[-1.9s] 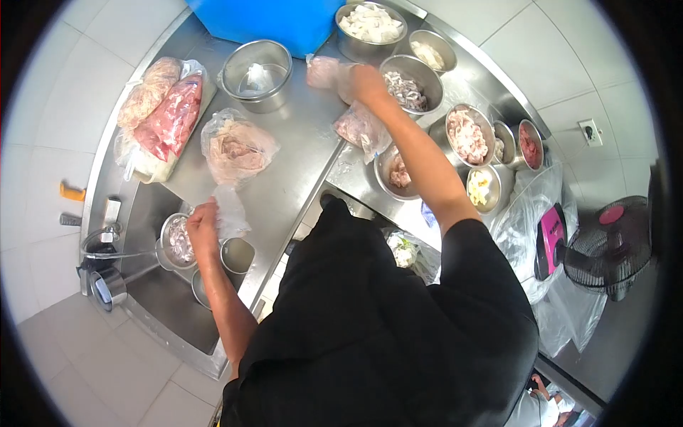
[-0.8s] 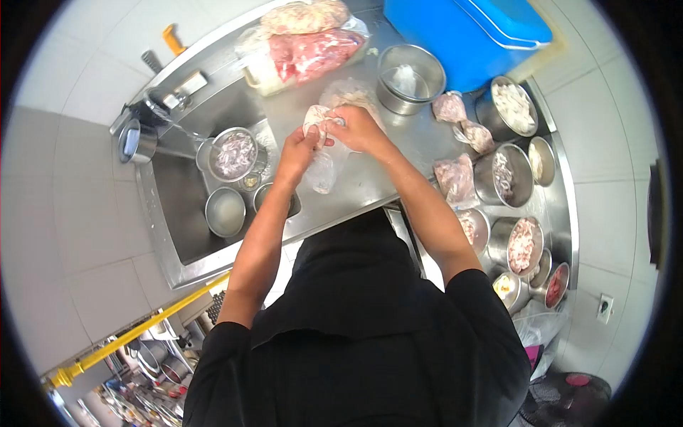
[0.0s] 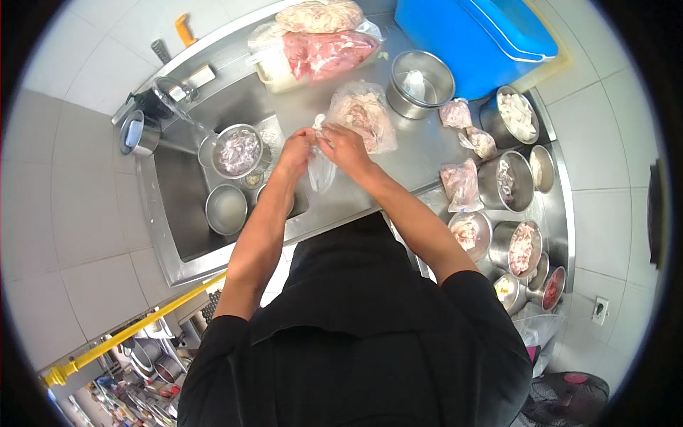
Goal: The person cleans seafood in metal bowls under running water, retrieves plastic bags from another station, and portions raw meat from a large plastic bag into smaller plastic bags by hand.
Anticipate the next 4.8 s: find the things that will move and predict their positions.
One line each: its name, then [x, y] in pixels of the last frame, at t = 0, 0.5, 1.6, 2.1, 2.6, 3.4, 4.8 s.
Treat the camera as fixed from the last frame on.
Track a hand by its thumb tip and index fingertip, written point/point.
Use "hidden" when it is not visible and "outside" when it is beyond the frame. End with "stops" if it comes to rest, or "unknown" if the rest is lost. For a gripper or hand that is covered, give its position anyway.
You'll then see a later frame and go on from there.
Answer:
small clear plastic bag: [321, 171] [332, 170] [333, 166] [345, 143] [356, 137] [398, 317] [354, 216]
small knotted bag of meat: [319, 128] [318, 126] [333, 131] [350, 108] [376, 104] [427, 343] hidden
left hand: [314, 132]/[318, 130] [319, 129]/[322, 129] [328, 133]/[326, 132] [337, 104]/[332, 96] [363, 88]/[365, 87] [432, 296]/[436, 296] [342, 214]/[346, 204]
right hand: [323, 137]/[324, 130] [324, 116]/[323, 113] [345, 120]/[342, 119] [365, 104]/[359, 101] [396, 105]/[383, 101] [426, 339]/[436, 322] [365, 208]/[363, 198]

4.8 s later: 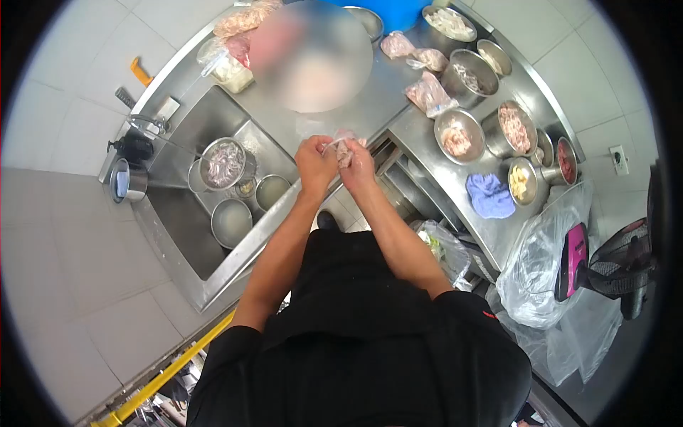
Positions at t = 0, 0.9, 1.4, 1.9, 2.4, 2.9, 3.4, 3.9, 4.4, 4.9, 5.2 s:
large plastic bag of pale raw meat: [341, 28] [341, 28] [316, 61] [314, 78] stops
small clear plastic bag: [341, 147] [302, 114] [317, 110] [313, 117] [313, 120] [314, 114] [311, 111] [308, 111] [312, 113] [312, 115] [309, 121]
left hand: [330, 149]/[329, 138] [289, 99]/[292, 103] [300, 96]/[300, 101] [298, 105]/[296, 109] [299, 104]/[299, 109] [310, 94]/[312, 99] [295, 97]/[300, 103] [292, 99]/[297, 105] [295, 100]/[299, 107] [296, 104]/[299, 110] [293, 107]/[295, 113]
right hand: [348, 136]/[343, 130] [308, 86]/[301, 80] [320, 71]/[317, 69] [311, 79]/[309, 77] [321, 61]/[324, 63] [312, 117]/[310, 119] [319, 87]/[317, 87] [318, 82]/[312, 80] [307, 84]/[302, 72] [307, 81]/[306, 73] [297, 72]/[300, 60]

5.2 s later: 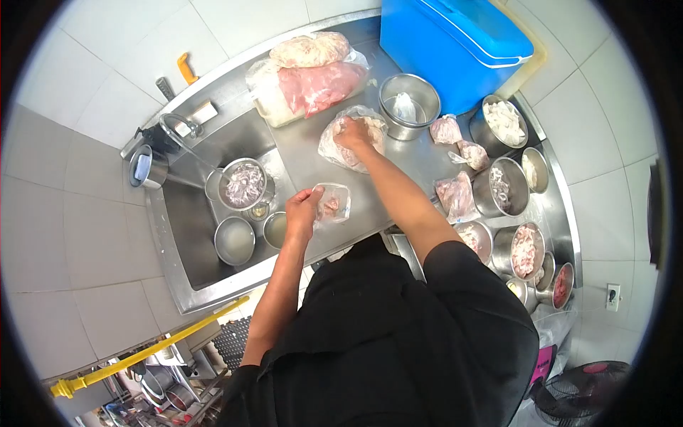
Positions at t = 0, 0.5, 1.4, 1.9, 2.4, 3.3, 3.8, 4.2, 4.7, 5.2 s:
small clear plastic bag: [333, 203] [330, 208] [334, 197] [327, 193] [327, 197] [319, 203] [430, 165] [455, 168] [457, 162] [456, 168]
small clear plastic bag: [403, 107] [403, 107] [403, 107] [403, 107] [403, 107] [403, 107] [403, 107] [409, 102] [406, 104] [327, 137]
left hand: [322, 184]/[322, 190] [317, 189]/[318, 194] [321, 177]/[325, 180] [312, 174]/[317, 178] [310, 179]/[315, 183] [322, 180]/[325, 183] [441, 147]/[437, 145] [422, 113]/[423, 109] [421, 90]/[420, 94] [321, 127]/[322, 125]
right hand: [339, 132]/[347, 118] [338, 129]/[339, 122] [341, 183]/[325, 185] [341, 156]/[342, 155] [342, 128]/[343, 123] [327, 191]/[332, 188] [440, 161]/[442, 159] [485, 177]/[489, 171] [481, 150]/[484, 145] [351, 129]/[363, 120]

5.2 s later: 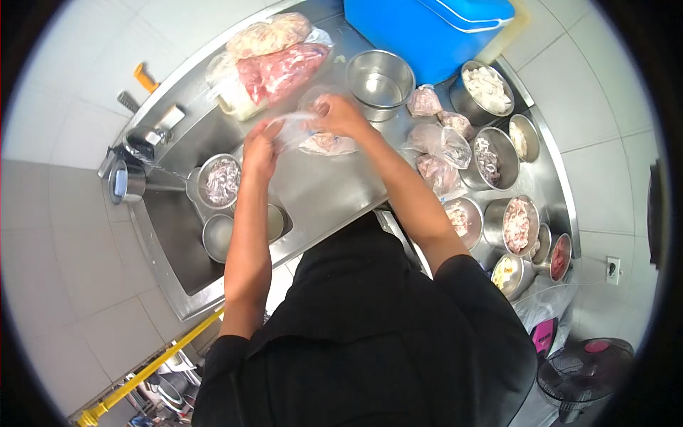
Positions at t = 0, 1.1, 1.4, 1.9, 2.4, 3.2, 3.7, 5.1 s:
small clear plastic bag: [293, 126] [312, 178] [309, 189] [306, 186] [303, 185] [308, 182] [296, 184] [291, 181]
left hand: [280, 120]/[282, 116] [316, 150]/[314, 159] [304, 162]/[303, 169] [292, 162]/[294, 165] [283, 181]/[280, 166] [302, 166]/[306, 176] [283, 173]/[289, 178] [270, 167]/[279, 178]
right hand: [314, 116]/[327, 104] [335, 143]/[331, 137] [329, 150]/[324, 144] [340, 122]/[333, 115] [333, 136]/[325, 131] [306, 180]/[300, 177] [313, 115]/[320, 111] [343, 141]/[332, 136]

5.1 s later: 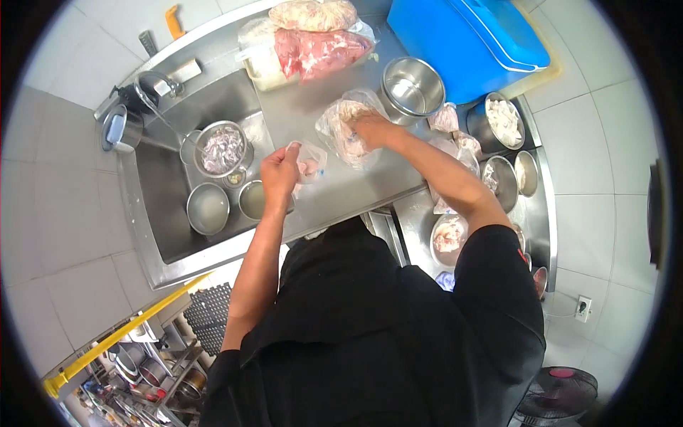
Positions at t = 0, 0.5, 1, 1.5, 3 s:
left hand: [297, 143]/[302, 156] [305, 141]/[312, 151] [305, 143]/[312, 150] [308, 141]/[314, 147] [295, 135]/[304, 141]
right hand: [365, 136]/[355, 128] [369, 146]/[360, 137] [365, 129]/[353, 123] [345, 142]/[340, 130] [328, 147]/[316, 137]

